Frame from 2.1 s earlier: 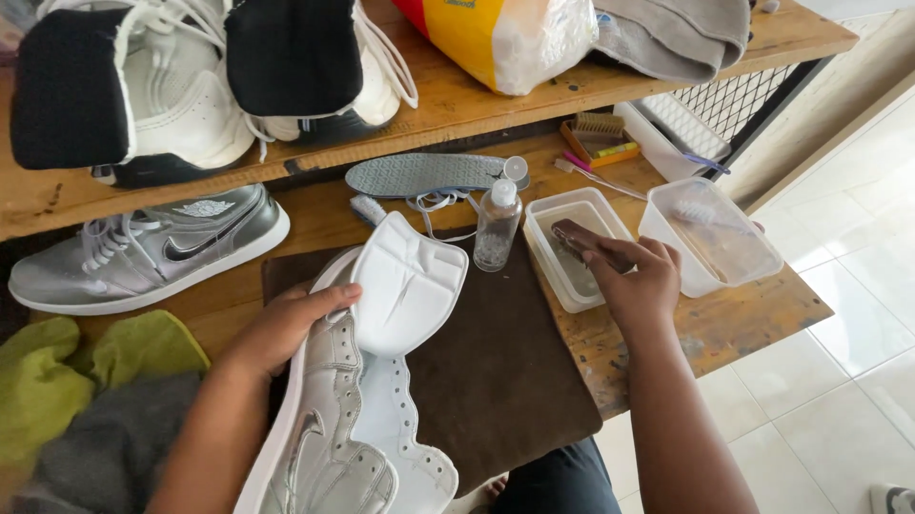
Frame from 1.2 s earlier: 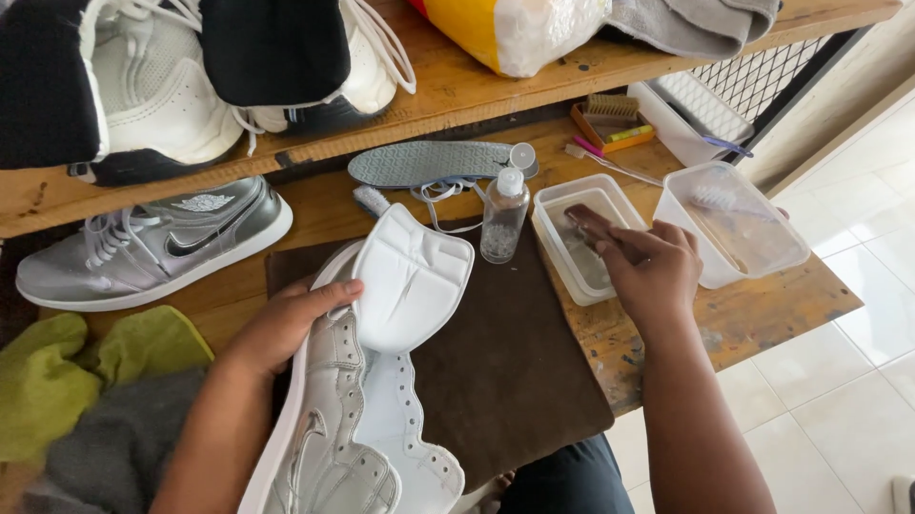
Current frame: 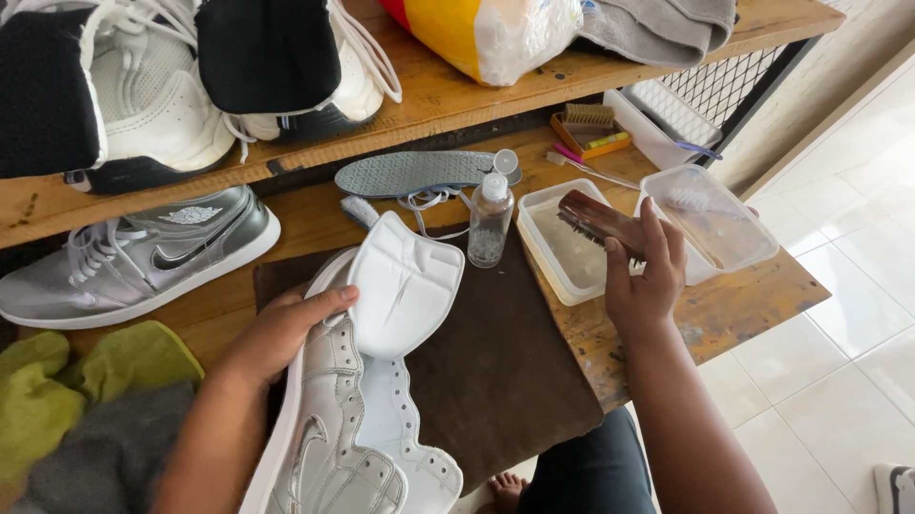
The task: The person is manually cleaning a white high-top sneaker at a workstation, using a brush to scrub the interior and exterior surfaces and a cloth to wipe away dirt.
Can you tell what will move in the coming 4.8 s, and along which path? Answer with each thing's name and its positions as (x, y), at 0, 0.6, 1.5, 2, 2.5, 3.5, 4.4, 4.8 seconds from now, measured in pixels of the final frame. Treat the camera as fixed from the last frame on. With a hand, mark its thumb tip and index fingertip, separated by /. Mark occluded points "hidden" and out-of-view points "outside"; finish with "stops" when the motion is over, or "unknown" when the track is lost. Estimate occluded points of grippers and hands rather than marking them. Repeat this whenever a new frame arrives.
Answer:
right hand: (611, 236)/(644, 202) (614, 238)/(628, 214) (615, 239)/(623, 221) stops

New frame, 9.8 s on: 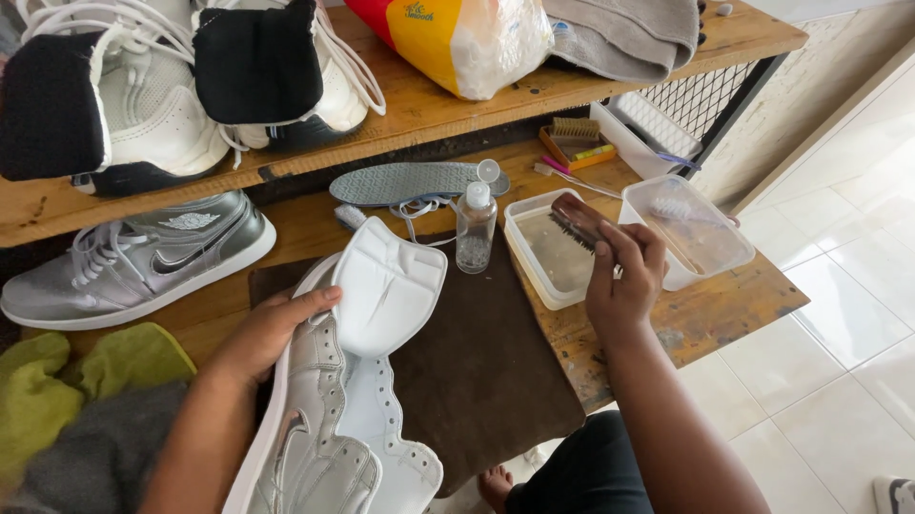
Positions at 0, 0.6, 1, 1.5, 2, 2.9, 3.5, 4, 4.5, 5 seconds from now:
white and silver unlaced high-top sneaker: (335, 405) (335, 406) (336, 406) (337, 405) (339, 412) (340, 434) (344, 431) (347, 433) (338, 435) (338, 435)
brown wooden scrub brush: (588, 226) (601, 229) (598, 226) (599, 221) (580, 239) (397, 425) (399, 425) (401, 425) hidden hidden
left hand: (341, 291)/(341, 306) (342, 292)/(343, 309) (346, 294)/(346, 309) (347, 291)/(346, 308) (344, 294)/(349, 305) (359, 303)/(368, 306) (363, 301)/(370, 302) (383, 306)/(379, 292) (362, 289)/(369, 305) (351, 279)/(375, 295)
right hand: (601, 240)/(603, 224) (612, 246)/(651, 218) (611, 247)/(622, 224) (607, 244)/(609, 228) (601, 267)/(606, 243) (411, 454)/(402, 437) (407, 468)/(401, 455) (394, 469)/(412, 455) (391, 440)/(397, 429) (403, 431)/(387, 415)

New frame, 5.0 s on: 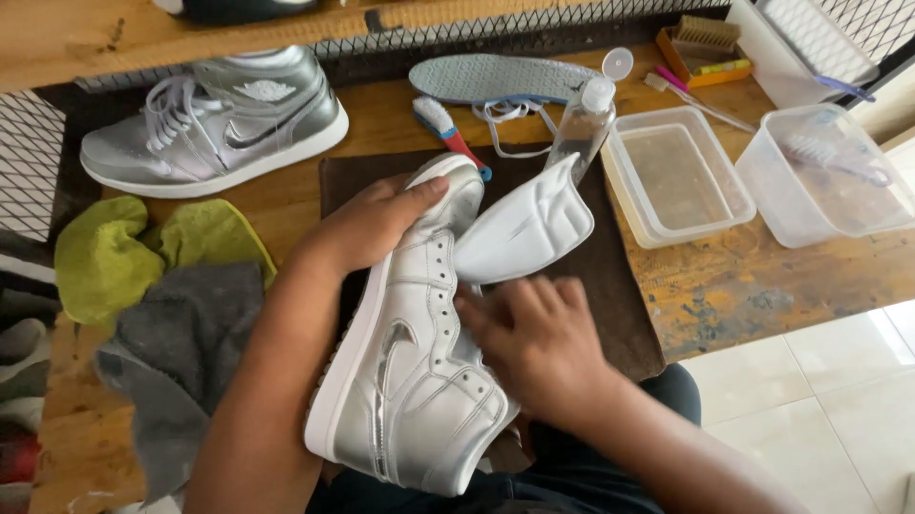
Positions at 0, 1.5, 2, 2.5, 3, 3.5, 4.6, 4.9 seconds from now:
right hand: (479, 350)/(464, 332) (494, 362)/(474, 331) (481, 370)/(480, 361) (475, 378)/(472, 370) (483, 401)/(480, 383) (482, 402)/(496, 397) (481, 369)/(474, 344) (485, 338)/(470, 320)

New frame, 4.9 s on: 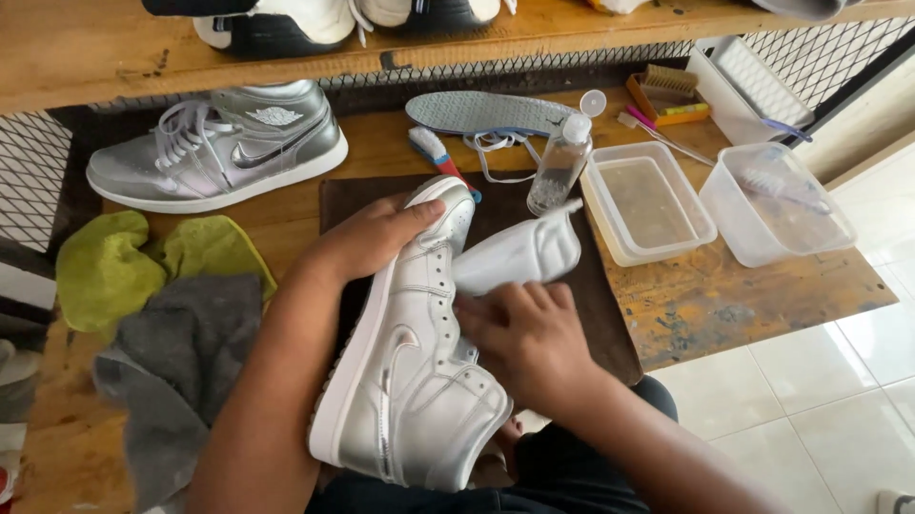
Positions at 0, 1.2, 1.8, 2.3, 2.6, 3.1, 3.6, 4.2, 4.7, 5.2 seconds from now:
brown wooden scrub brush: hidden hidden hidden (469, 301) (472, 303) (467, 301) (470, 317) (474, 337) (484, 344) hidden
left hand: (446, 203)/(450, 214) (434, 200)/(437, 236) (437, 204)/(446, 228) (432, 197)/(442, 222) (433, 201)/(444, 224) (430, 199)/(442, 218) (434, 199)/(425, 238) (433, 196)/(444, 221) (433, 198)/(439, 231) (440, 197)/(445, 217)
right hand: (474, 344)/(461, 327) (476, 399)/(484, 400) (467, 363)/(467, 353) (470, 347)/(462, 320) (467, 360)/(475, 349) (468, 347)/(459, 330) (473, 379)/(475, 358) (476, 391)/(491, 382) (502, 398)/(513, 392) (473, 354)/(478, 341)

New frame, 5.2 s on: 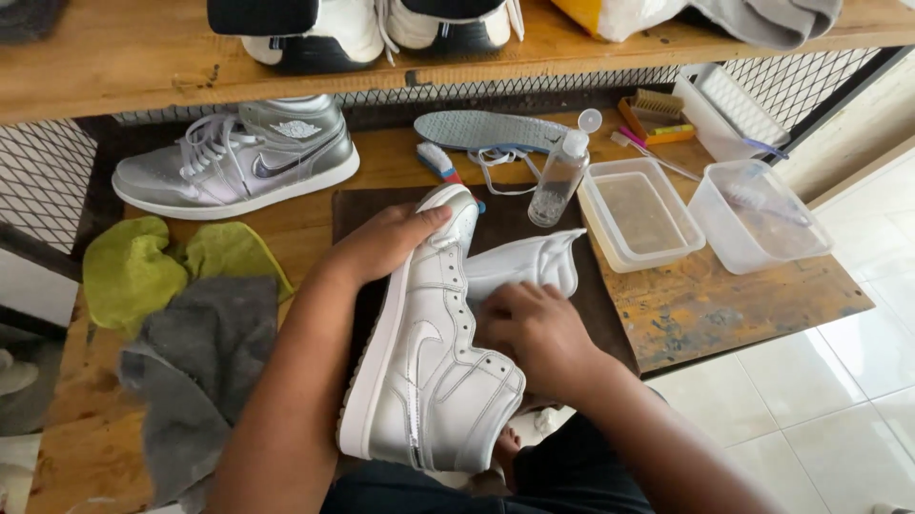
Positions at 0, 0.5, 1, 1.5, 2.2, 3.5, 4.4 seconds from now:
right hand: (481, 352)/(485, 339) (484, 360)/(481, 350) (485, 380)/(486, 364) (478, 384)/(479, 371) (470, 359)/(475, 349) (472, 362)/(478, 360) (489, 391)/(477, 370)

